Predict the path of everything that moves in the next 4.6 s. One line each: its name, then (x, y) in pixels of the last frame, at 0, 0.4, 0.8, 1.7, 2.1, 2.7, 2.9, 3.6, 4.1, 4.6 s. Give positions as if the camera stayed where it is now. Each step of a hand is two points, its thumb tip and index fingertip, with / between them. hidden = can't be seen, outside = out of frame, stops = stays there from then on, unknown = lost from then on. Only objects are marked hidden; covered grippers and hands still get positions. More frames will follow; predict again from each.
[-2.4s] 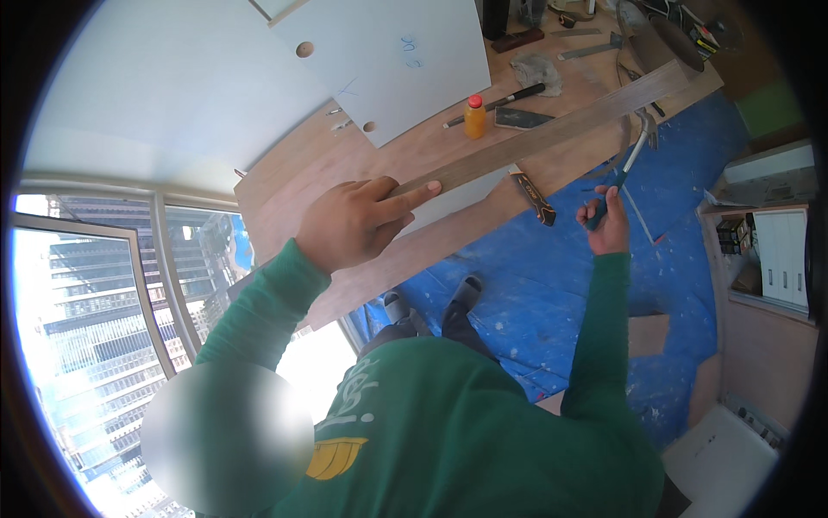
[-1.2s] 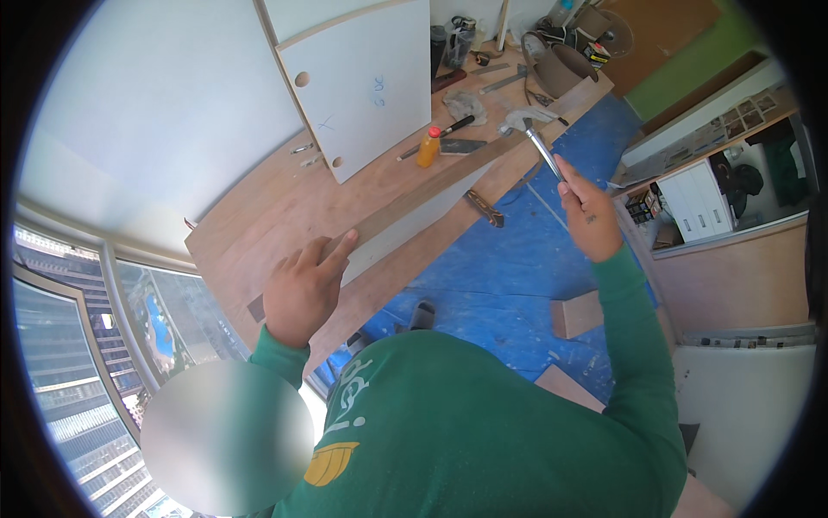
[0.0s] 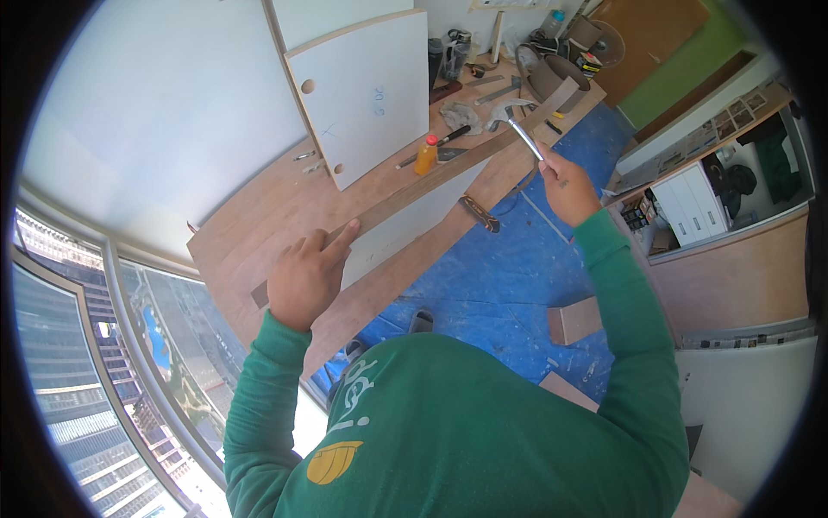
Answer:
claw hammer with green grip: (528, 140) (512, 152) (507, 145) (495, 149) (414, 195) (445, 179) (371, 223) (405, 193) (286, 274) (268, 273)
white and wood-grain cabinet door marked 9 UC: (408, 218) (406, 220) (402, 219) (380, 232) (374, 234) (361, 239) (355, 239) (348, 246) (367, 237) (360, 234)
wood-grain edge banding strip: (549, 106) (547, 109) (543, 107) (539, 103) (517, 112) (492, 115) (481, 109) (478, 120) (483, 120) (473, 118)
left hand: (340, 253)/(356, 224) (340, 252)/(356, 224) (342, 250)/(355, 222) (304, 277)/(299, 239) (311, 276)/(290, 250) (316, 276)/(295, 265) (314, 272)/(293, 262) (307, 286)/(285, 259) (316, 280)/(303, 271) (318, 277)/(310, 263)
right hand: (539, 166)/(535, 145) (532, 176)/(525, 153) (530, 175)/(519, 151) (499, 159)/(503, 175) (427, 213)/(440, 221) (451, 202)/(457, 205) (392, 242)/(405, 245) (413, 215)/(428, 221) (301, 297)/(317, 297) (286, 301)/(298, 305)

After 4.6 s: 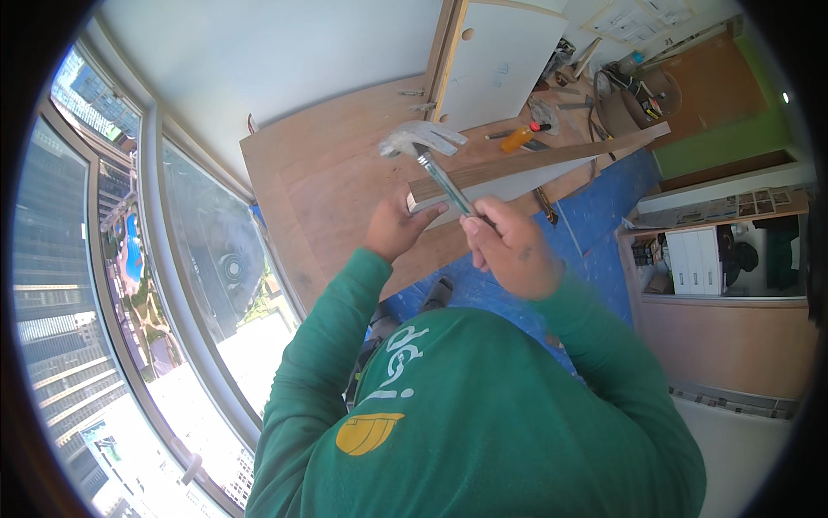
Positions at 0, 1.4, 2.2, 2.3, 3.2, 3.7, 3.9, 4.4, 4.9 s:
claw hammer with green grip: (449, 186) (542, 202) (590, 195) (593, 193) (626, 174) (620, 170) (588, 189) (569, 194) (515, 190)
wood-grain edge banding strip: (631, 140) (632, 140) (638, 142) (640, 142) (653, 139) (649, 137) (646, 139) (642, 140) (638, 140)
right hand: (470, 221)/(468, 230) (553, 226)/(555, 246) (592, 215)/(587, 230) (594, 214)/(589, 229) (628, 180)/(626, 190) (622, 186)/(620, 189) (598, 202)/(596, 198) (580, 211)/(578, 208) (534, 220)/(531, 214)

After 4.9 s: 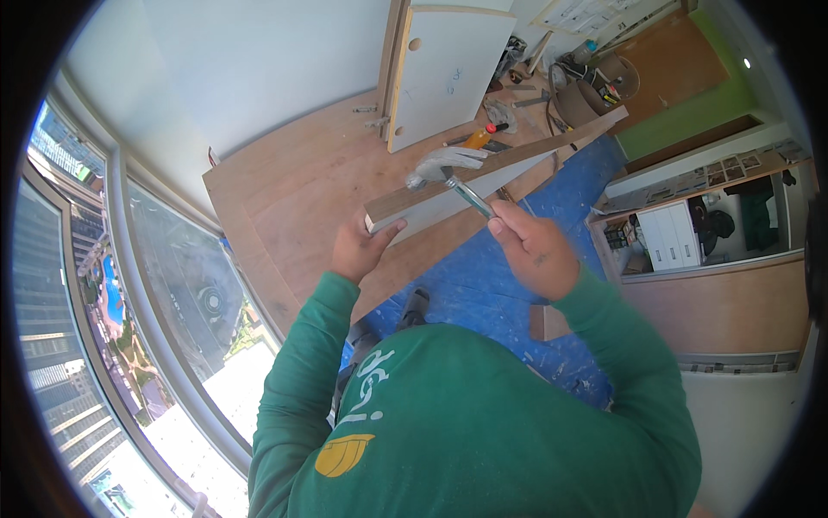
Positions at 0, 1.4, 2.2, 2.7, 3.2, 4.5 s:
claw hammer with green grip: (471, 197) (536, 229) (528, 184) (536, 178) stops
white and wood-grain cabinet door marked 9 UC: (450, 198) (452, 198) (424, 218) (442, 214) (457, 237) (444, 128)
wood-grain edge banding strip: (593, 128) (574, 133) (553, 144) (571, 150) (603, 190) hidden
left hand: (401, 225)/(388, 210) (356, 238)/(305, 223) (321, 245)/(299, 241) (367, 267)/(308, 263) (365, 289)/(343, 280) (234, 231)/(224, 252)
right hand: (493, 224)/(489, 218) (528, 227)/(529, 233) (520, 177)/(522, 173) (492, 205)/(483, 188) (509, 210)/(498, 199) (556, 120)/(542, 120)

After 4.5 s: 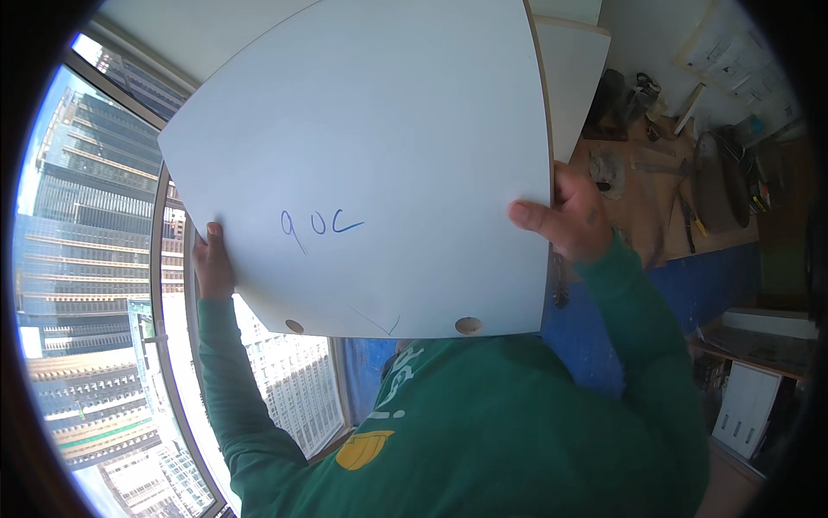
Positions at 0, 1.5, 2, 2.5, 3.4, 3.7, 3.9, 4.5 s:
white and wood-grain cabinet door marked 9 UC: (375, 181) (377, 304) (390, 311) (421, 308) (423, 240) (465, 239) stops
black and orange utility knife: (559, 278) (559, 278) (559, 278) (559, 278) (559, 278) (559, 278) (592, 265) (590, 279)
wood-grain edge banding strip: hidden (493, 197) (522, 260) (559, 255) (535, 238) stops
left hand: (209, 220)/(225, 223) (282, 283)/(274, 309) (315, 276)/(298, 299) (349, 264)/(327, 287) (413, 219)/(412, 208) (428, 234)/(441, 205) (425, 236)/(441, 207) (424, 237)/(447, 201)
right hand: (510, 205)/(513, 198) (475, 245)/(462, 265) (493, 278)/(475, 291) (529, 276)/(509, 290) (500, 223)/(493, 239) (544, 252)/(549, 257) (548, 276)/(564, 269) (551, 295)/(556, 293)

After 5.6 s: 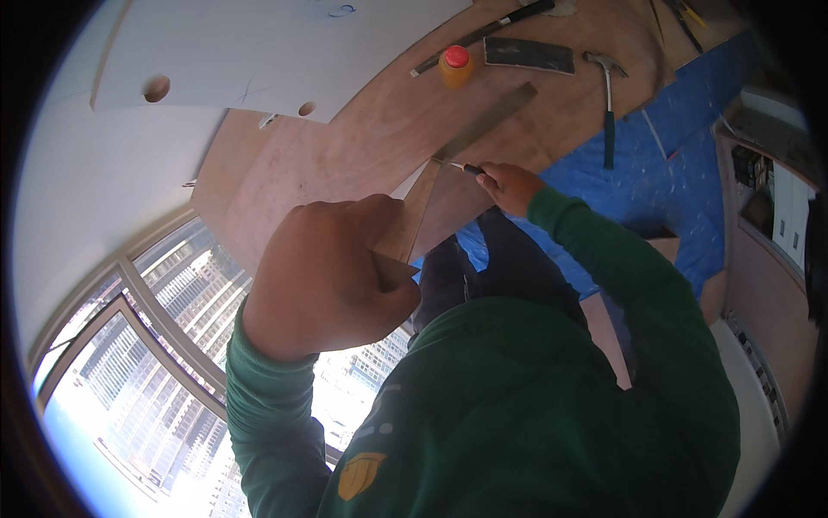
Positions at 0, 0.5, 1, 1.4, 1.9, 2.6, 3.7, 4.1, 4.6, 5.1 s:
white and wood-grain cabinet door marked 9 UC: (408, 227) (406, 217) (407, 216) (403, 211) (403, 207) (409, 208) (411, 212) (419, 216) (424, 221) (422, 225)
black and orange utility knife: (474, 170) (471, 168) (471, 170) (476, 172) (488, 178) (470, 169) (470, 170) (488, 181) (492, 184) (474, 180)
left hand: (378, 278)/(385, 215) (372, 281)/(385, 215) (368, 280)/(384, 217) (368, 278)/(386, 217) (369, 277)/(386, 214) (386, 290)/(396, 222) (393, 290)/(399, 226) (396, 294)/(405, 232) (405, 299)/(412, 239) (401, 300)/(409, 237)
right hand: (480, 178)/(486, 177) (480, 176)/(487, 176) (480, 179)/(489, 179) (484, 183)/(493, 183) (498, 188)/(505, 188) (475, 177)/(480, 177) (477, 178)/(485, 181) (491, 188)/(501, 189) (497, 194)/(501, 195) (480, 189)/(491, 191)

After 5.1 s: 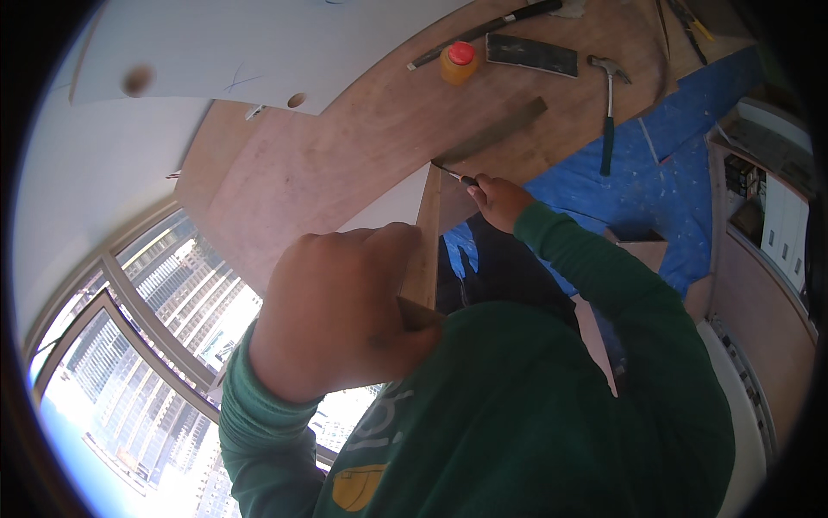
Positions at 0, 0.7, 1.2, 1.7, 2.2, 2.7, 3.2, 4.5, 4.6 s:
white and wood-grain cabinet door marked 9 UC: (420, 233) (424, 238) (423, 239) (432, 231) (428, 241) (429, 241) (429, 243) (428, 264) (425, 258)
black and orange utility knife: (468, 180) (468, 179) (501, 189) (488, 149) (499, 151) (468, 180) (464, 177) (574, 173) (597, 147)
left hand: (396, 313)/(406, 246) (397, 312)/(404, 248) (400, 308)/(405, 247) (408, 311)/(410, 249) (408, 309)/(409, 245) (412, 313)/(413, 249) (415, 317)/(416, 249) (419, 305)/(405, 263) (421, 293)/(406, 251)
right hand: (473, 189)/(484, 191) (472, 187)/(480, 189) (499, 197)/(509, 199) (491, 134)/(474, 146) (492, 158)/(489, 171) (474, 185)/(482, 196) (470, 185)/(481, 193) (567, 162)/(559, 168) (591, 124)/(583, 133)

